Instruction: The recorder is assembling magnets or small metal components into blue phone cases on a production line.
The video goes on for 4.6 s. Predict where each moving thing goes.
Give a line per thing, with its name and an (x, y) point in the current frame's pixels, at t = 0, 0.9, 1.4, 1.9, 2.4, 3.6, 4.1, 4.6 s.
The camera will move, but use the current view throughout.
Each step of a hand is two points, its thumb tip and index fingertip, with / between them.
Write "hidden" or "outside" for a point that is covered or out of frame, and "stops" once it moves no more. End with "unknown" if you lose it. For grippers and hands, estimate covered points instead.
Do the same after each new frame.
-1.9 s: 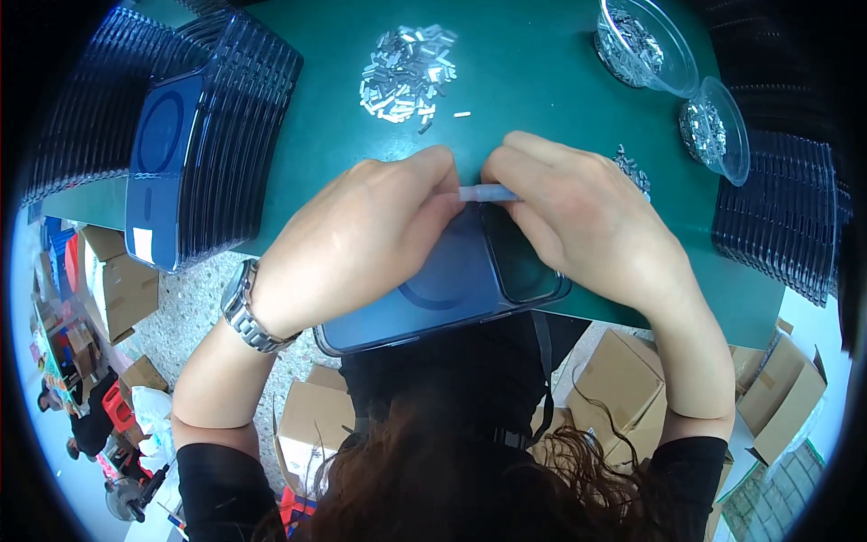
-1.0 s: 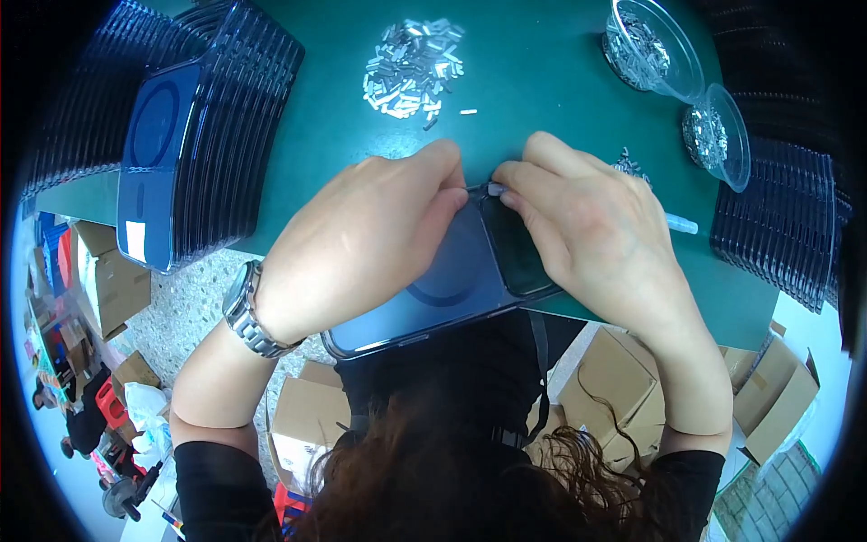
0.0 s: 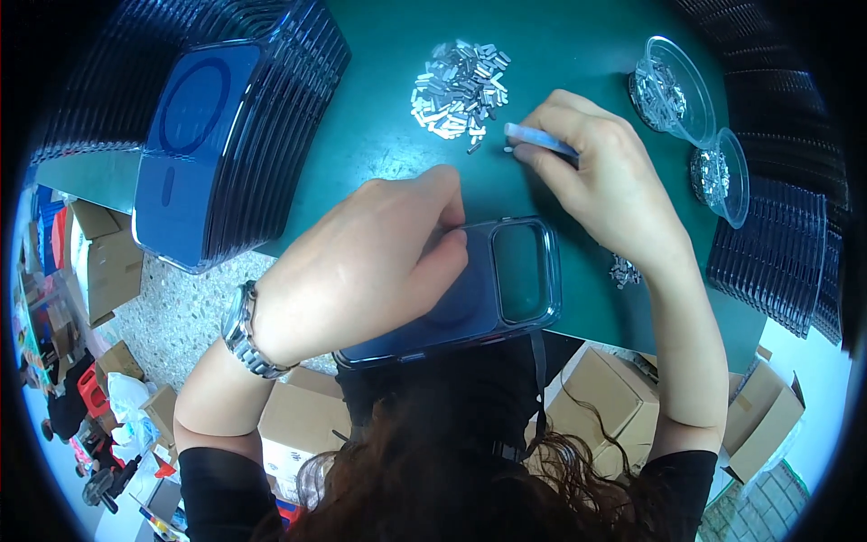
translucent pen-shaped tool: (555, 145) (492, 201) (590, 224) (716, 276) (692, 208) (680, 232) (647, 231) (630, 230)
blue phone case: (454, 295) (449, 294) (455, 292) (557, 287) (199, 72) hidden (185, 108) (185, 108)
blue phone case: hidden hidden hidden (821, 279) (821, 279) (810, 249) (569, 172) (470, 271)
left hand: (456, 240)/(441, 226) (458, 216)/(433, 214) (466, 221)/(436, 219) (524, 350)/(496, 248) (243, 105)/(162, 49) unknown
right hand: (534, 145)/(531, 130) (500, 211)/(500, 197) (512, 231)/(506, 209) (592, 259)/(630, 239) (668, 183)/(689, 159) (645, 179)/(656, 177) (625, 222)/(623, 213) (612, 229)/(618, 223)

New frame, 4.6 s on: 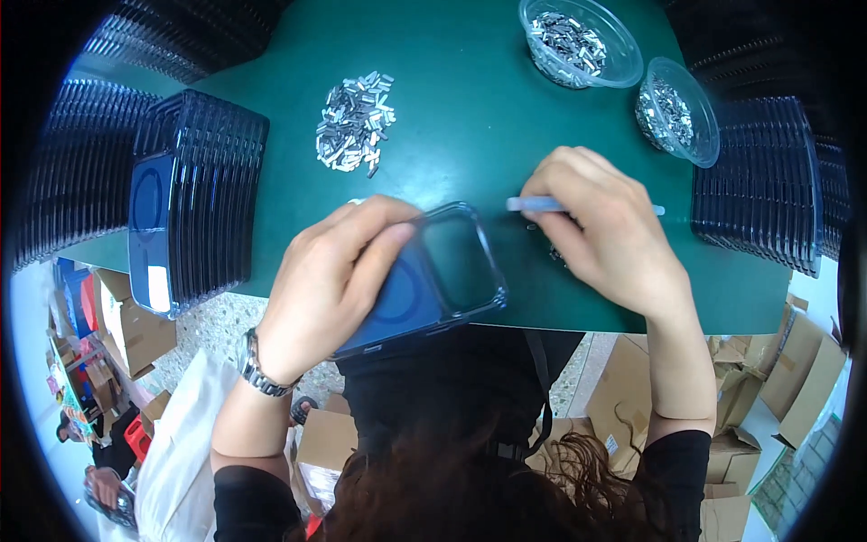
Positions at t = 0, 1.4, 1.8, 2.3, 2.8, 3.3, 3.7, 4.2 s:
translucent pen-shaped tool: (562, 205) (511, 198) (508, 187) (514, 207) (591, 218) (599, 230) (597, 230) (547, 217)
blue phone case: (404, 282) (422, 288) (437, 290) (446, 300) (444, 310) (457, 315) (434, 309) (405, 284)
left hand: (400, 228)/(406, 221) (445, 219)/(442, 216) (457, 213)/(457, 213) (470, 229)/(467, 224) (471, 231)/(463, 232) (473, 238)/(469, 233) (439, 241)/(446, 225) (422, 215)/(418, 215)
right hand: (543, 209)/(544, 201) (503, 209)/(499, 202) (494, 202)/(489, 187) (505, 221)/(499, 214) (514, 241)/(514, 221) (513, 242)/(509, 218) (474, 250)/(477, 234) (456, 238)/(464, 217)

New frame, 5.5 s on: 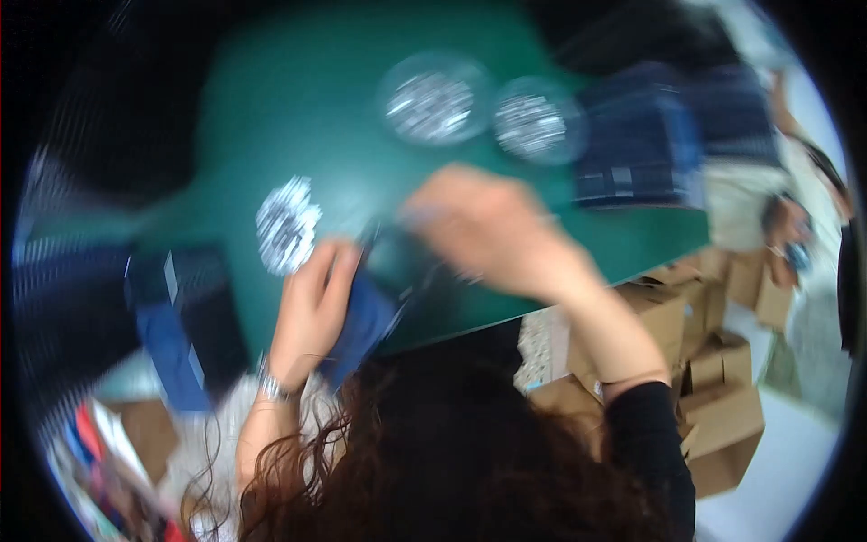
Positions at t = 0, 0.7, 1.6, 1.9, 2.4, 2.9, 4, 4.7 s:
translucent pen-shaped tool: (440, 214) (453, 296) (434, 279) (443, 281) (485, 276) (480, 280) (316, 182) (426, 260)
blue phone case: (368, 305) (330, 346) (401, 361) (403, 361) (395, 363) (401, 367) (352, 351) (392, 335)
left hand: (347, 260)/(349, 259) (298, 305)/(302, 298) (389, 302)/(387, 296) (395, 305)/(387, 302) (397, 310)/(393, 300) (390, 317)/(387, 310) (332, 319)/(331, 313) (358, 296)/(359, 289)
right hand: (421, 233)/(414, 225) (426, 307)/(415, 302) (424, 290)/(415, 283) (428, 293)/(419, 282) (431, 308)/(414, 270) (417, 310)/(412, 297) (319, 198)/(322, 186) (395, 286)/(386, 277)

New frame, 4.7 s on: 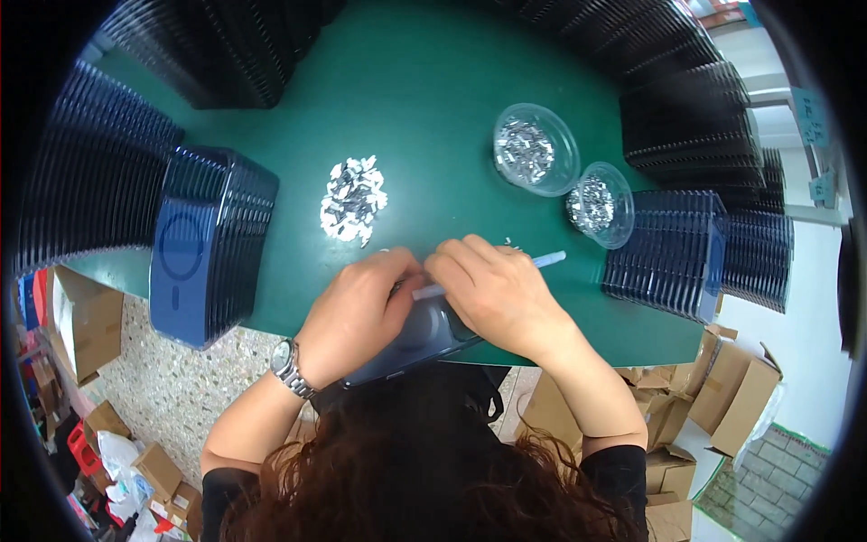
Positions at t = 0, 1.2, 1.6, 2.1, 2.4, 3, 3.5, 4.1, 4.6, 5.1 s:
translucent pen-shaped tool: (488, 275) (599, 290) (564, 253) (548, 251) (550, 247) (556, 260) (549, 257) (540, 249) (532, 250) (533, 251)
blue phone case: (423, 332) (431, 316) (451, 280) (207, 207) (173, 237) (166, 238) (163, 251) stops
left hand: (407, 283)/(409, 276) (412, 330)/(418, 305) (442, 347)/(415, 268) (249, 263)/(164, 197) (208, 265)/(140, 228) (202, 283)/(129, 231) (337, 308)/(316, 258) (342, 289)/(338, 252) (319, 282)/(318, 251) (303, 278)/(305, 247)
right hand: (447, 287)/(445, 275) (458, 314)/(476, 282) (516, 236)/(529, 214) (512, 233)/(518, 221) (514, 230)/(518, 218) (493, 237)/(493, 223) (486, 229)/(478, 217) (482, 225)/(475, 215) (472, 223)/(468, 217) (470, 225)/(471, 221)

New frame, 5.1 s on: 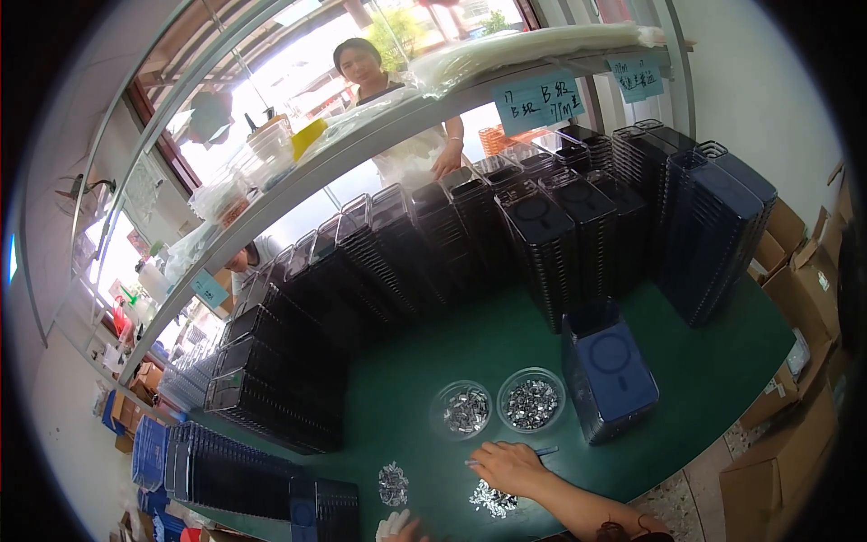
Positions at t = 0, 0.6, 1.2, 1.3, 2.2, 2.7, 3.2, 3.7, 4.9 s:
translucent pen-shaped tool: (536, 453) (537, 453) (534, 453) (532, 456) (540, 447) (522, 449) (544, 447) (667, 461) hidden
blue phone case: (611, 359) (611, 359) (611, 359) (611, 359) (611, 359) (611, 359) (611, 359) (611, 359) (617, 443)
stack of blue phone cases: (604, 379) (604, 379) (604, 379) (604, 379) (604, 379) (604, 379) (604, 379) (604, 379) (540, 481)
left hand: (418, 534)/(411, 515) (420, 530)/(409, 514) (411, 529)/(404, 511) (404, 534)/(396, 516) (434, 536)/(423, 519) (427, 534)/(420, 520) (467, 466)/(474, 457) (549, 434)/(573, 421) (518, 506)/(517, 472)
right hand: (472, 467)/(479, 463) (472, 468)/(478, 464) (471, 469)/(472, 462) (469, 471)/(472, 466) (482, 462)/(487, 458) (484, 458)/(487, 453) (480, 463)/(484, 457) (655, 460)/(630, 460) (613, 482)/(615, 453)

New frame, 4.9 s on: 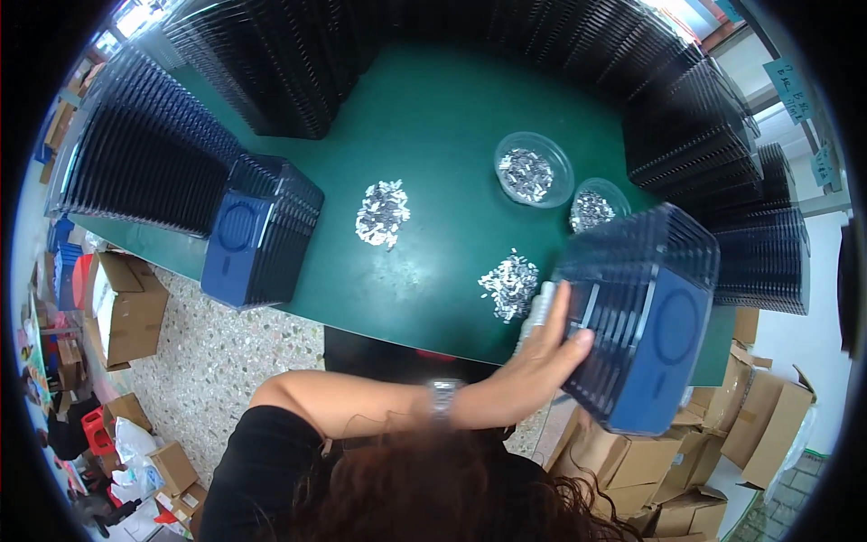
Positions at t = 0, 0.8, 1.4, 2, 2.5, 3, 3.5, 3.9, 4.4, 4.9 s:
translucent pen-shaped tool: hidden (481, 343) (573, 319) (528, 275) (611, 282) (627, 260) (533, 252) (550, 241) (603, 256) hidden
blue phone case: (673, 328) (421, 261) (399, 185) (236, 248) (471, 279) (459, 298) (450, 301) (450, 304) (457, 299) (330, 227)
stack of blue phone cases: (630, 318) (429, 243) (457, 175) stops
left hand: (586, 332)/(554, 282) (347, 250)/(328, 172) (410, 203)/(340, 54) (221, 216)/(216, 159) (455, 226)/(455, 225) (487, 247)/(482, 241) (481, 233)/(473, 233) (483, 234)/(468, 228) (486, 227)/(473, 225) (260, 171)/(282, 170)
right hand: (623, 356)/(624, 328) (470, 319)/(464, 288) (564, 310)/(556, 292) (509, 269)/(513, 265) (579, 271)/(579, 267) (567, 256)/(570, 248) (533, 253)/(533, 236) (534, 249)/(524, 226) (538, 251)/(546, 237) (554, 130)/(545, 113)

